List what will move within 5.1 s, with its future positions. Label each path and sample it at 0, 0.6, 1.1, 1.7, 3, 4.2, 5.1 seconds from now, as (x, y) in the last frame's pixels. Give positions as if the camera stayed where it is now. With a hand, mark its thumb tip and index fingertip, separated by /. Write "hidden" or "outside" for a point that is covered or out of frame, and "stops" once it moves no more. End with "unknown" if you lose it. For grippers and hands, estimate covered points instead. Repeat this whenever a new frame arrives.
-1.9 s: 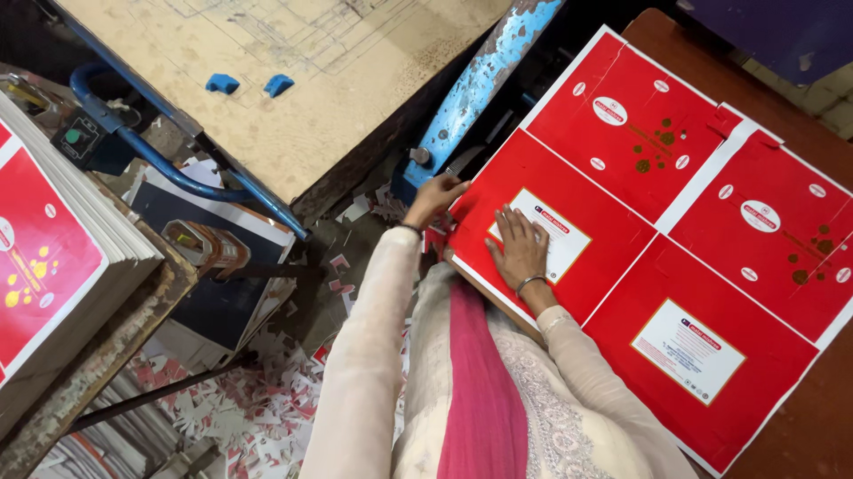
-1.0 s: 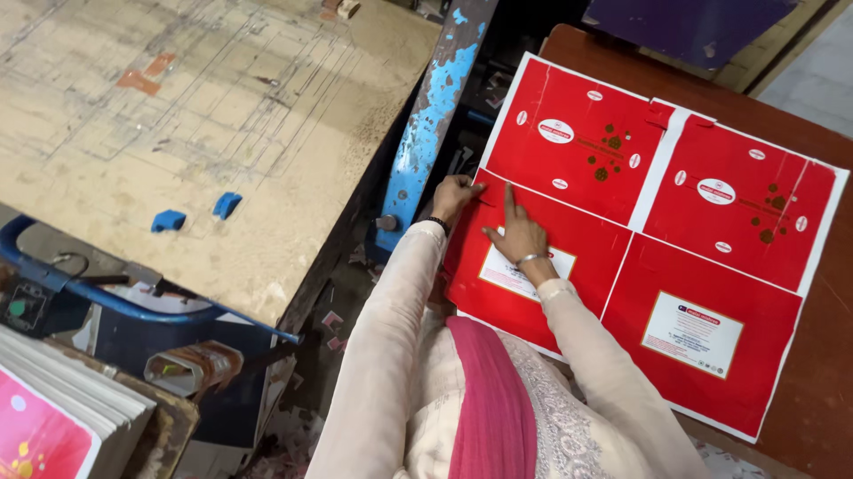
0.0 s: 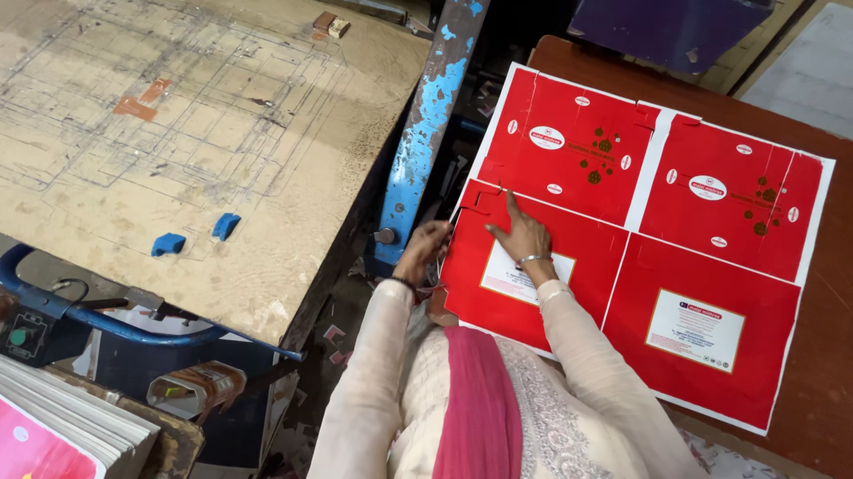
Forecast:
left hand: (445, 225)/(447, 228) (544, 275)/(535, 248) (617, 351)/(646, 340) (611, 345)/(635, 335) (623, 338)/(634, 324) (622, 335)/(629, 322) (566, 386)/(591, 353)
right hand: (489, 229)/(513, 189) (728, 398)/(728, 392) (650, 439)/(638, 418) (607, 400)/(600, 385) (597, 359)/(596, 357) (580, 382)/(580, 380) (616, 355)/(622, 360)

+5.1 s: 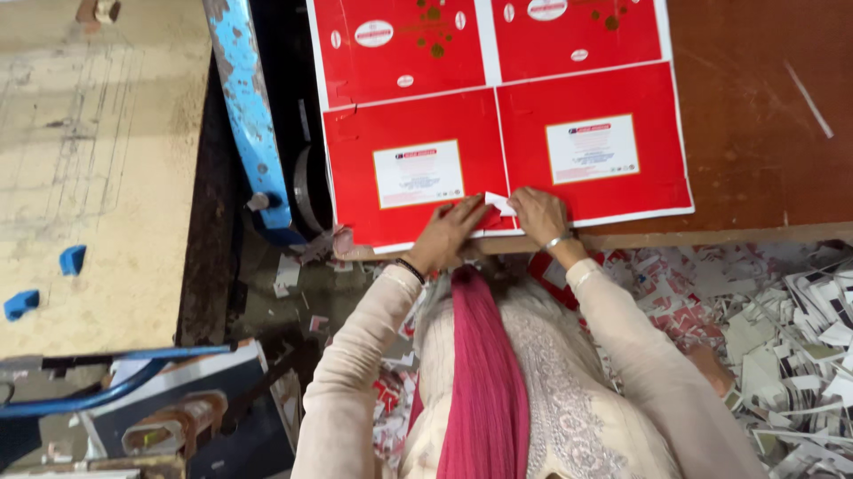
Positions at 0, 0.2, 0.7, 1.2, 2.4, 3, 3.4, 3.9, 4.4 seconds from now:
left hand: (476, 247)/(483, 207) (468, 218)/(470, 202) (468, 206)/(467, 187) (468, 202)/(473, 188) (472, 206)/(468, 179) (469, 196)/(471, 173) (472, 188)/(469, 161) stops
right hand: (509, 200)/(517, 202) (503, 209)/(510, 199) (500, 186)/(505, 186) (486, 180)/(491, 179) (486, 176)/(490, 174) (494, 183)/(496, 173) (502, 193)/(494, 175) (505, 192)/(501, 171) (495, 174)/(496, 173)

